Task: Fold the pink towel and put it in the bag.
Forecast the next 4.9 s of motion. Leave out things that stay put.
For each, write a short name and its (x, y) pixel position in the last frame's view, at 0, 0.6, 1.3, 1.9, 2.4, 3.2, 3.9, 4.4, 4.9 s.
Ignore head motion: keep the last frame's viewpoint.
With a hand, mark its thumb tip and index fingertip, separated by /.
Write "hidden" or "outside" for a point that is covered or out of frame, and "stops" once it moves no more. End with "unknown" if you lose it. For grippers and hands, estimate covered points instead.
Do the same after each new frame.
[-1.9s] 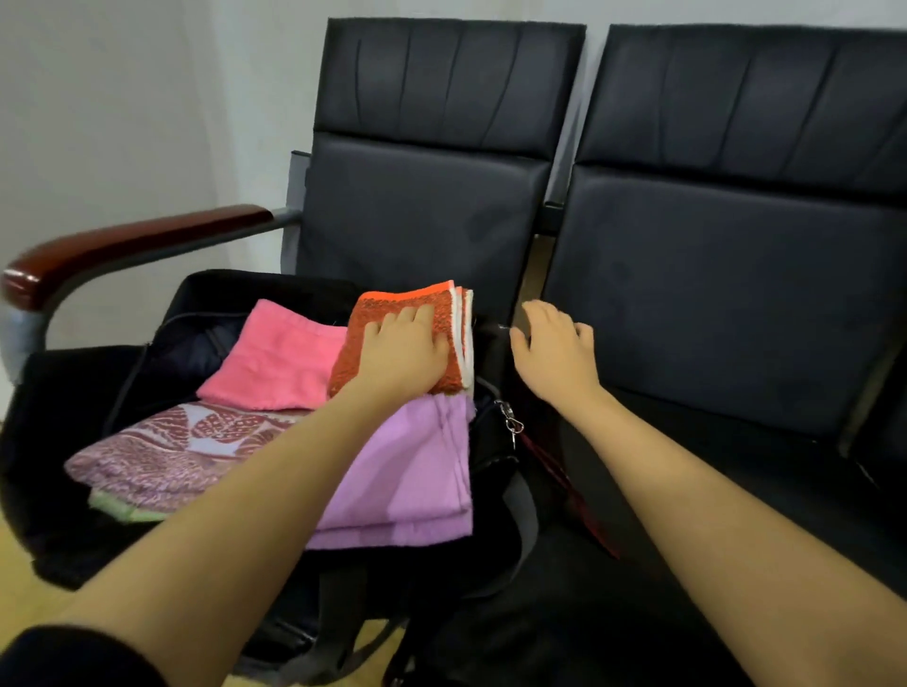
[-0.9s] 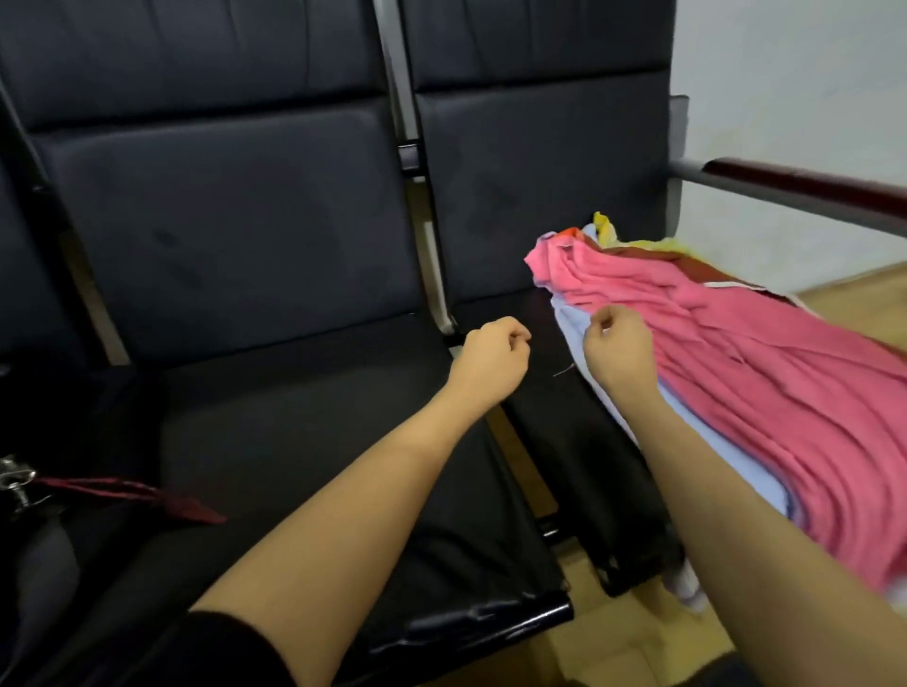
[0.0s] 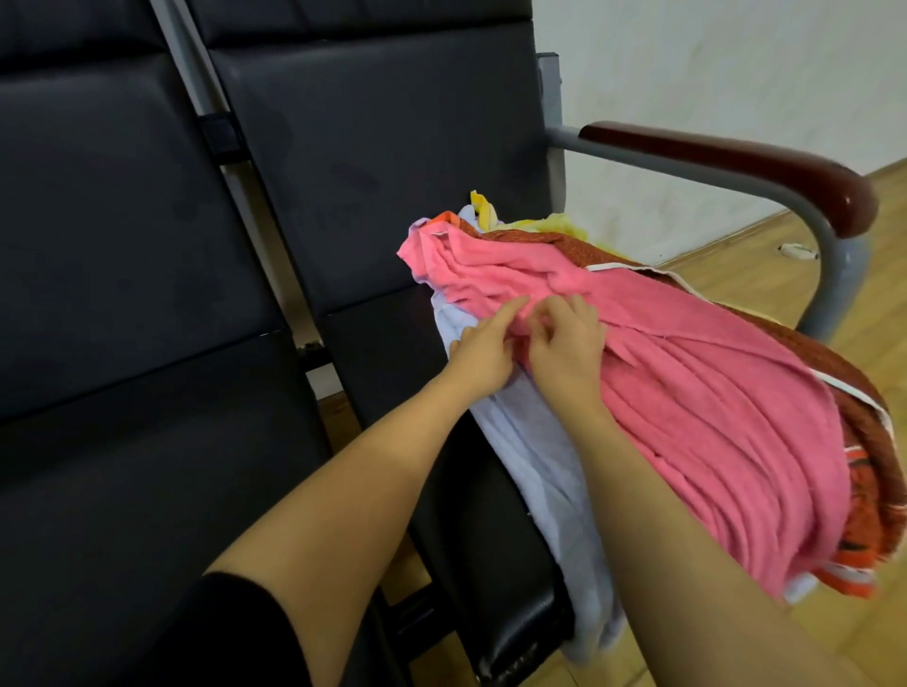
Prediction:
pink towel: (673, 404) (648, 436) (347, 683) (201, 673) (253, 576) (29, 642) outside outside outside
left hand: (510, 337)/(527, 302) (342, 330)/(364, 320) outside (18, 624)/(59, 564) (163, 600)/(124, 546) (89, 649)/(118, 625) outside outside outside
right hand: (539, 324)/(538, 325) (439, 358)/(444, 366) (12, 483)/(94, 426) (96, 568)/(94, 574) (167, 562)/(175, 496) (209, 490)/(215, 447) (162, 462)/(180, 460) (3, 432)/outside outside

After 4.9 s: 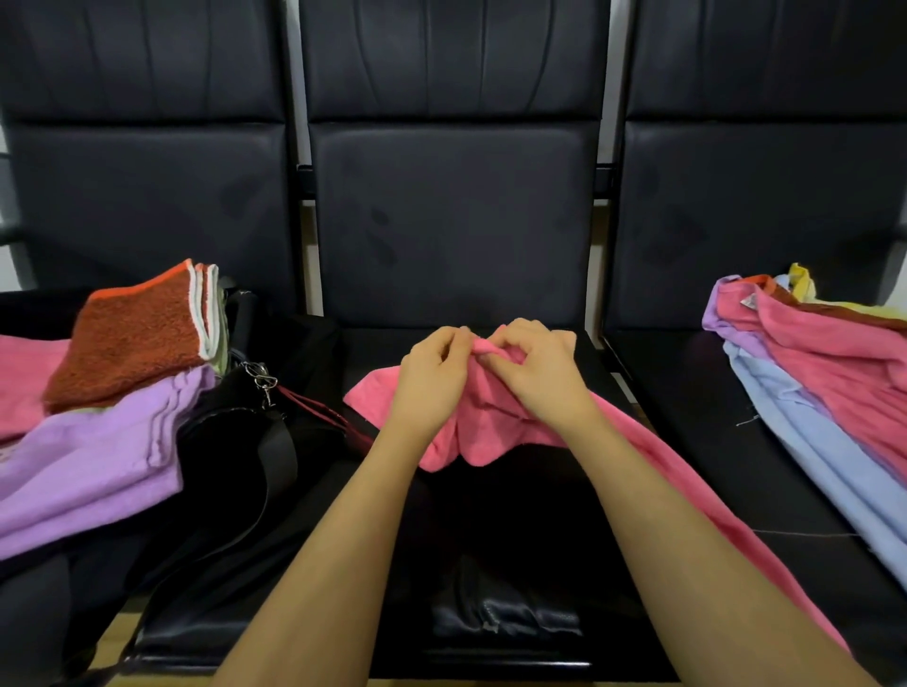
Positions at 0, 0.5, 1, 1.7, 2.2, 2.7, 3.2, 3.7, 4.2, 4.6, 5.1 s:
pink towel: (493, 411) (506, 386) (540, 352) (477, 318) (476, 339) (464, 345) (493, 297) (487, 302) (485, 295) (483, 310) (480, 304)
left hand: (464, 335)/(484, 348) (451, 317)/(465, 290) (425, 132)/(434, 82) (266, 34)/outside (271, 103)/(298, 56) (252, 141)/(280, 92) (233, 66)/(239, 18) (237, 65)/(245, 38) (224, 32)/(256, 5) (257, 77)/(279, 64) (214, 92)/(244, 103)
right hand: (481, 346)/(478, 357) (552, 336)/(514, 297) (627, 182)/(602, 98) (741, 30)/(736, 19) (727, 115)/(683, 109) (672, 119)/(665, 118) (774, 37)/(717, 27) (763, 37)/(743, 18) (775, 75)/(766, 17) (779, 84)/(756, 51) (749, 99)/(727, 93)

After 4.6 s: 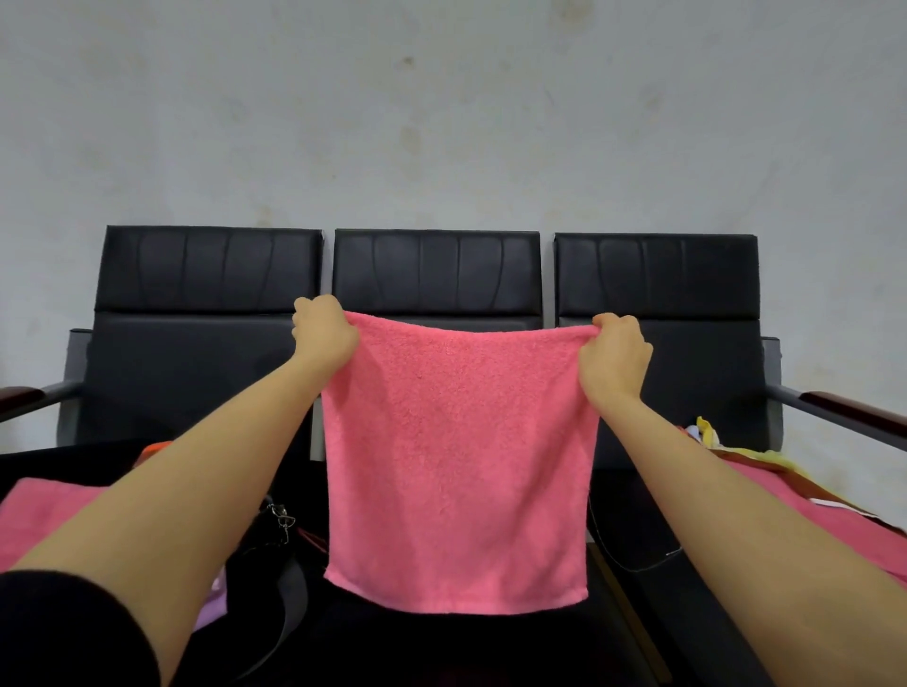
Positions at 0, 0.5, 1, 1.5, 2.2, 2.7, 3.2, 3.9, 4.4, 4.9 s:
pink towel: (459, 465) (457, 461) (455, 467) (457, 487) (453, 397) (463, 516) (467, 564) (461, 560) (468, 569) (483, 585)
left hand: (330, 329)/(346, 327) (306, 339)/(324, 346) (305, 333)/(321, 336) (326, 387)/(334, 360) (362, 347)/(376, 334) (343, 480)/(358, 478) (356, 527)/(362, 527) (375, 517)/(371, 506) (414, 572)/(403, 548) (394, 576)/(397, 553)
right hand: (612, 341)/(601, 320) (599, 346)/(590, 341) (604, 340)/(593, 341) (583, 387)/(566, 390) (554, 355)/(541, 338) (575, 458)/(556, 455) (561, 494)/(554, 502) (540, 490)/(537, 469) (496, 553)/(488, 527) (520, 561)/(513, 547)

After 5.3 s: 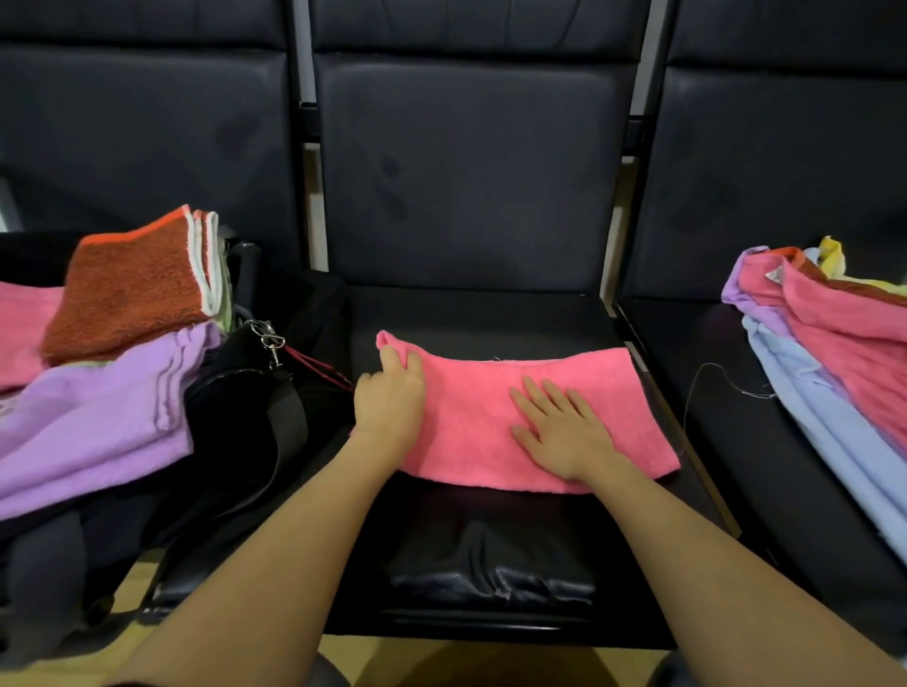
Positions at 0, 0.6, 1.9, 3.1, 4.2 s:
pink towel: (503, 422) (499, 430) (514, 424) outside outside
left hand: (393, 386)/(402, 349) (444, 383)/(458, 345) (472, 404)/(459, 384) outside/(5, 251) outside
right hand: (514, 421)/(512, 381) (531, 395)/(522, 392) (544, 396)/(559, 388) (93, 231)/(120, 188) (41, 312)/(46, 287)

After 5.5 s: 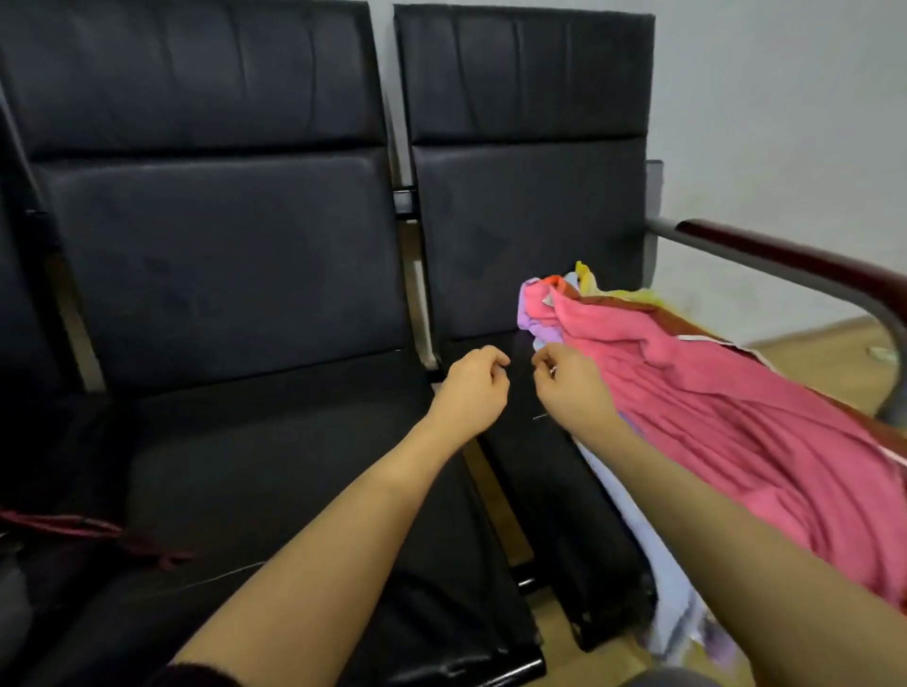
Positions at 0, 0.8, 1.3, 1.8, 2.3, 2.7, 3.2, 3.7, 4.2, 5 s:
pink towel: (737, 425) (753, 430) (744, 421) (652, 457) (309, 515) (221, 537) (351, 525) (324, 508) (323, 511) (284, 507)
left hand: (498, 366)/(507, 358) (634, 380)/(645, 336) (552, 336)/(561, 342) (391, 331)/(407, 329) (163, 406)/(191, 388) (188, 473)/(206, 446) (319, 525)/(320, 499) (276, 511)/(285, 466) (278, 520)/(295, 484) (238, 439)/(251, 435)
right hand: (541, 368)/(535, 370) (675, 366)/(665, 366) (611, 381)/(617, 366) (505, 339)/(502, 350) (277, 366)/(284, 365) (230, 415)/(215, 407) (340, 505)/(336, 480) (325, 462)/(322, 444) (347, 461)/(356, 462) (362, 405)/(356, 409)

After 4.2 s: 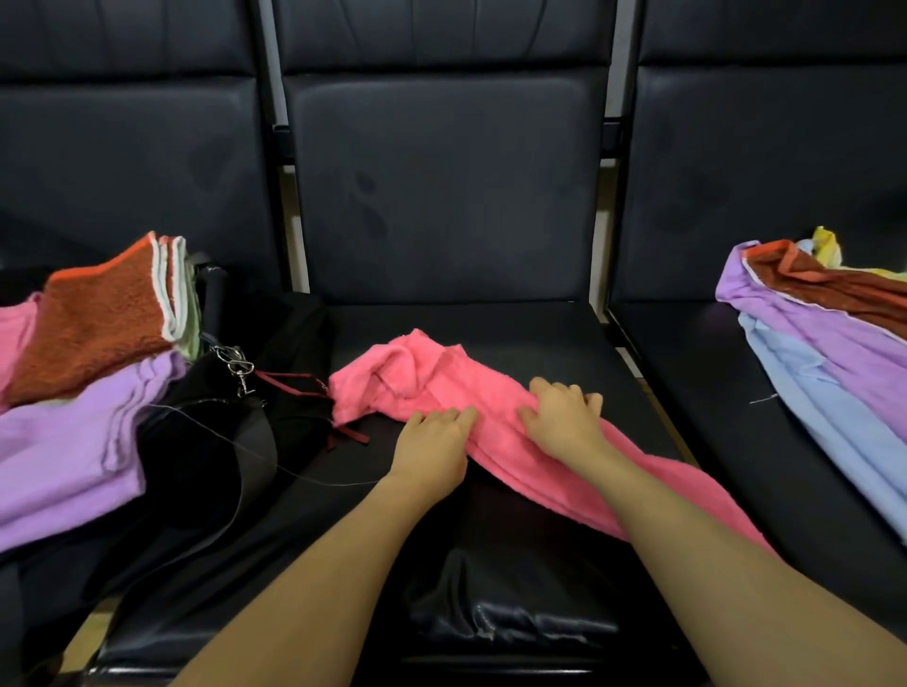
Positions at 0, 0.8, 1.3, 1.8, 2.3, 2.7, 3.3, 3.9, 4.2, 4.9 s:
pink towel: (524, 439) (516, 420) (507, 403) (498, 411) (513, 440) (497, 416) (531, 387) (550, 407) (547, 397) (500, 347)
left hand: (457, 440)/(472, 410) (441, 352)/(453, 350) (433, 325)/(441, 331) (438, 355)/(438, 323) (483, 438)/(480, 408) (438, 351)/(449, 351) (493, 344)/(498, 299) (528, 428)/(527, 416) (482, 385)/(489, 380) (393, 345)/(394, 323)
right hand: (526, 399)/(533, 402) (563, 342)/(554, 346) (545, 315)/(540, 319) (529, 342)/(502, 335) (523, 407)/(515, 401) (487, 444)/(507, 385) (593, 337)/(583, 334) (592, 353)/(592, 367) (600, 346)/(584, 341) (586, 230)/(543, 203)

